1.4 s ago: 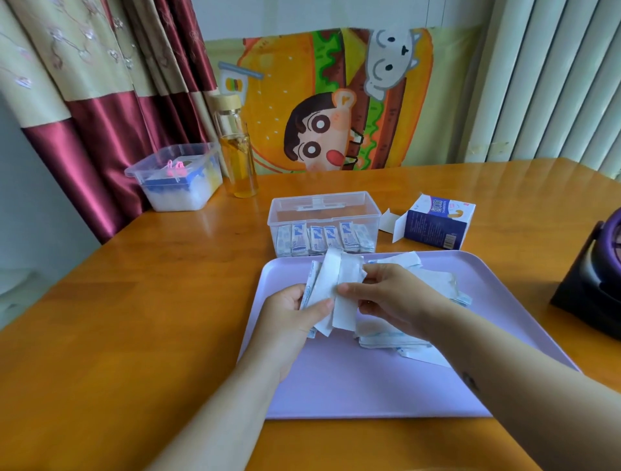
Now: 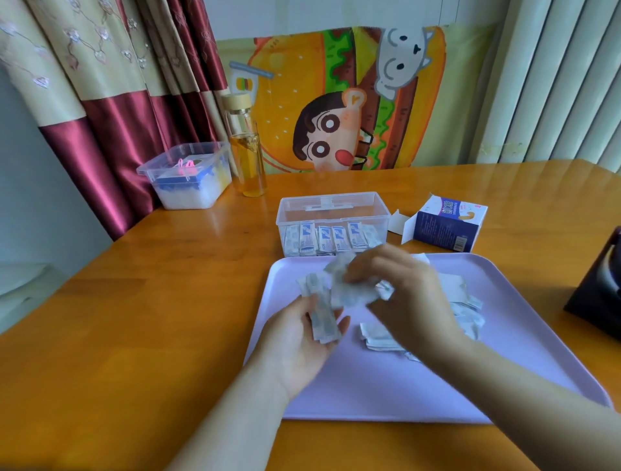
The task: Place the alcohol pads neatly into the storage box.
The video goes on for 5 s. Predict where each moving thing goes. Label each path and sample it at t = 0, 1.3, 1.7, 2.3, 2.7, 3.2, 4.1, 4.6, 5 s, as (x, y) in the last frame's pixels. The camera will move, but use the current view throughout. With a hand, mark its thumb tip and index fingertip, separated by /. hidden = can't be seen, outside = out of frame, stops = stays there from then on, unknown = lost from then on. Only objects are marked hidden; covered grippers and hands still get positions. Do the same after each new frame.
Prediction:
stack of white wrapped pads: (332, 299) (334, 255) (330, 213) (361, 203) (373, 233) stops
bunch of long white wrapped pads: (386, 337) (386, 337) (386, 337) hidden hidden hidden (412, 334) (395, 342) (395, 342)
left hand: (323, 292)/(338, 280) (352, 260)/(366, 257) (346, 224)/(359, 219) (360, 197)/(367, 202) (367, 218)/(372, 222) (363, 212)/(370, 220) (409, 342)/(407, 319) (397, 334)/(397, 313) (382, 306)/(389, 302)
right hand: (358, 285)/(347, 278) (340, 226)/(319, 217) (339, 196)/(320, 184) (362, 185)/(359, 179) (368, 209)/(362, 204) (377, 193)/(366, 193) (423, 349)/(410, 320) (419, 348)/(414, 331) (429, 324)/(432, 315)

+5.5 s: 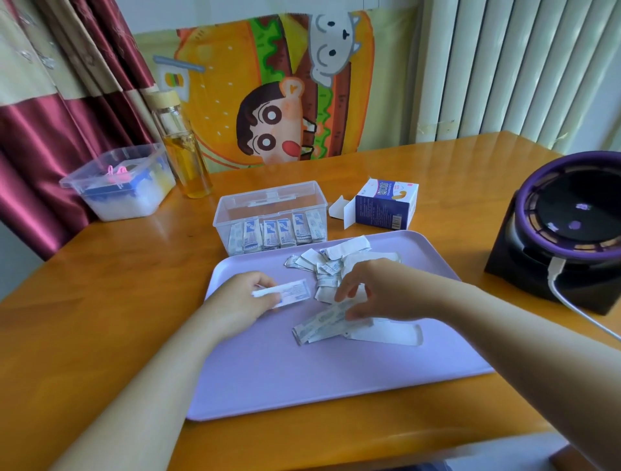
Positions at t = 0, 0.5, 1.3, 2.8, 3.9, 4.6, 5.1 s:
bunch of long white wrapped pads: (329, 322) (324, 323) (308, 267) (291, 289) (259, 327) (260, 339) (200, 332)
bunch of blue-printed wrapped pads: (283, 293) (276, 303) (280, 301) (280, 301) (280, 301) (280, 301) (262, 298)
left hand: (281, 291)/(282, 292) (283, 299)/(285, 280) (307, 277)/(313, 276) (280, 278)/(271, 260) (253, 282)/(258, 263) (263, 291)/(267, 277) (181, 281)/(197, 269)
right hand: (339, 312)/(327, 298) (325, 337)/(321, 310) (299, 264)/(290, 271) (295, 277)/(282, 289) (342, 332)/(328, 308) (311, 273)/(321, 281) (249, 280)/(283, 296)

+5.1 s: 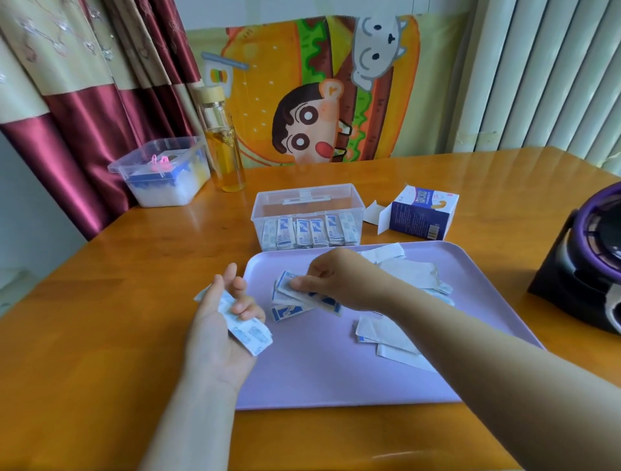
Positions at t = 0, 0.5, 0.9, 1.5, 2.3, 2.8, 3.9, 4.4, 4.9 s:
bunch of long white wrapped pads: (240, 322) (284, 323) (267, 329) (249, 298) (272, 330) (299, 337) (293, 343) (249, 294) (312, 331)
bunch of blue-printed wrapped pads: (301, 296) (307, 316) (307, 316) (289, 311) (316, 327) stops
left hand: (225, 271)/(241, 261) (278, 273)/(284, 261) (261, 279)/(268, 268) (276, 293)/(274, 288) (280, 286)/(281, 270) (309, 292)/(313, 277) (326, 306)/(330, 288) (277, 291)/(258, 265) (321, 272)/(333, 273)
right hand: (288, 277)/(319, 296) (392, 351)/(385, 322) (382, 301)/(378, 294) (323, 261)/(308, 265) (385, 343)/(377, 319) (416, 367)/(411, 339) (343, 298)/(350, 297) (361, 273)/(355, 272) (341, 329)/(332, 310)

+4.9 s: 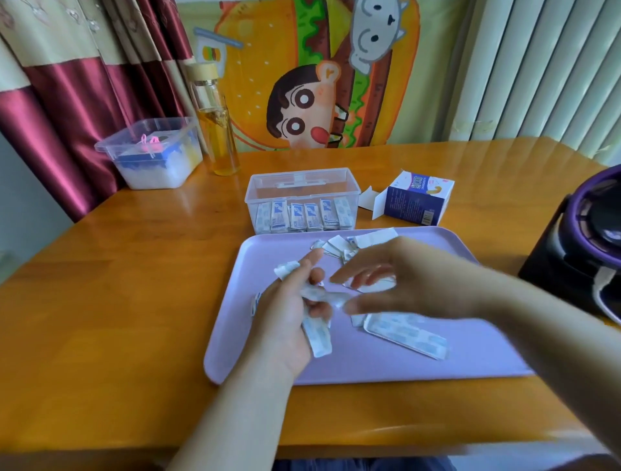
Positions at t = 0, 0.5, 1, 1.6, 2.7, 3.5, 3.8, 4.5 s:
bunch of long white wrapped pads: (308, 311) (300, 319) (321, 325) (287, 317) (262, 321) (290, 326) (290, 327) (353, 319)
left hand: (318, 252)/(330, 254) (296, 266)/(312, 259) (297, 260)/(334, 260) (289, 270)/(300, 252) (259, 273)/(268, 252) (290, 279)/(299, 279) (281, 276)/(301, 280) (385, 302)/(382, 296)
right hand: (338, 308)/(329, 289) (394, 340)/(402, 321) (341, 291)/(346, 267) (380, 354)/(396, 326) (340, 311)/(348, 307) (376, 329)/(370, 308) (366, 311)/(381, 316) (348, 389)/(317, 243)

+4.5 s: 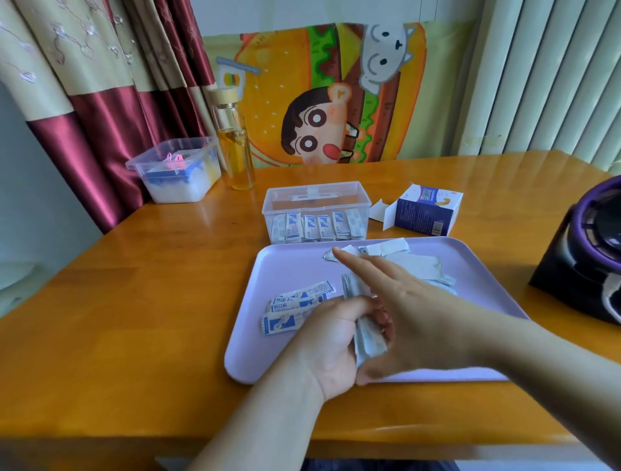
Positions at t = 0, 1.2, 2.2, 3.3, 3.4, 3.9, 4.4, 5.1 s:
bunch of long white wrapped pads: (364, 322) (350, 168) (353, 217) (355, 223) stops
bunch of blue-printed wrapped pads: (294, 309) (294, 309) (294, 309) (294, 309) (294, 309) (301, 320) (305, 321) (302, 308)
left hand: (393, 304)/(391, 298) (354, 178)/(367, 179) (345, 209)/(352, 211) (325, 193)/(331, 198) (321, 220)/(323, 225) (301, 298)/(301, 284) (297, 289)/(306, 295) (302, 297)/(311, 289)
right hand: (359, 385)/(329, 247) (351, 161)/(357, 162) (349, 198)/(346, 192) (355, 200)/(354, 205) (340, 239)/(342, 242) (301, 325)/(308, 292) (299, 326)/(308, 299) (309, 315)/(307, 289)

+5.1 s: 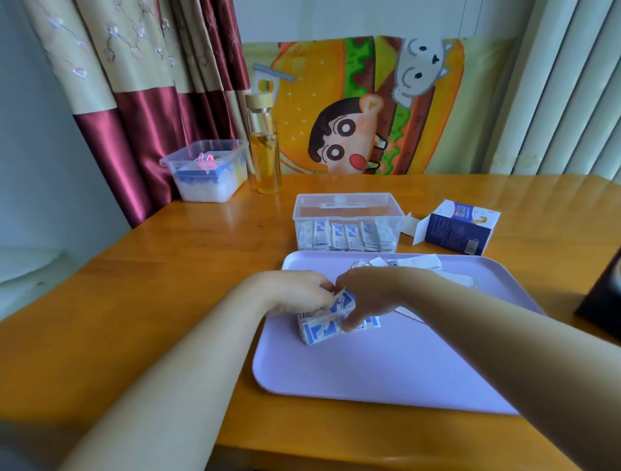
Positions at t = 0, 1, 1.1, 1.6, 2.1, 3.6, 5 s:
bunch of blue-printed wrapped pads: (328, 317) (342, 306) (340, 305) (345, 305) (357, 173) (369, 233) (382, 235)
bunch of wide white wrapped pads: (454, 280) (454, 280) (454, 280) (454, 280) (454, 280) (454, 280) (428, 296)
left hand: (333, 306)/(340, 298) (337, 308)/(341, 266) (337, 308)/(338, 265) (334, 305)/(338, 264) (348, 166)/(360, 170) (357, 218)/(365, 221) (415, 320)/(420, 280)
right hand: (338, 325)/(335, 298) (359, 309)/(342, 273) (353, 315)/(339, 272) (351, 301)/(334, 277) (362, 163)/(352, 151) (376, 189)/(362, 185) (448, 294)/(431, 279)

